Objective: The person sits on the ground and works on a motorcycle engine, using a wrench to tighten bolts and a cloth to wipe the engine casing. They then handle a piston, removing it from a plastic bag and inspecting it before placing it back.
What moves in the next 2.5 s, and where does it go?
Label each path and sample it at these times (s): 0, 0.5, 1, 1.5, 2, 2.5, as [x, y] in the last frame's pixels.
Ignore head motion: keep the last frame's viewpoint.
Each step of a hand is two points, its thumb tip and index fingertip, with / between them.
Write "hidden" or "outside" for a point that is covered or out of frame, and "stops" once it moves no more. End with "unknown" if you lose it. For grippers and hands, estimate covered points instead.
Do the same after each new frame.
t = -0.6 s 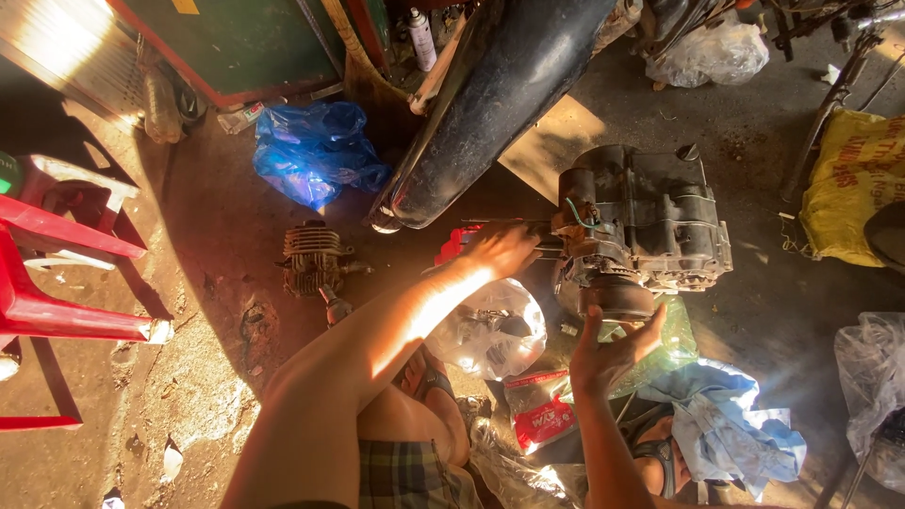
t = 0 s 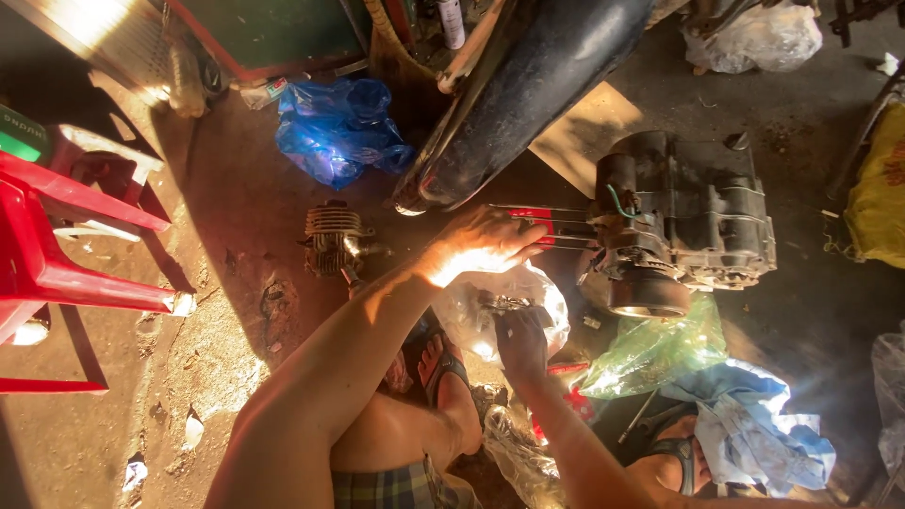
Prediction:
white plastic bag with metal parts: [501, 311] [501, 311] [501, 311] [482, 295] [479, 293] [462, 281]
left hand: [537, 250]/[537, 234] [521, 240]/[522, 224] [501, 313]/[509, 304] [460, 338]/[466, 334] [484, 345]/[473, 320] [462, 302]/[448, 273]
right hand: [499, 318]/[503, 319] [481, 304]/[484, 291] [516, 370]/[512, 370] [499, 366]/[484, 312] [519, 299]/[509, 285] [469, 283]/[466, 268]

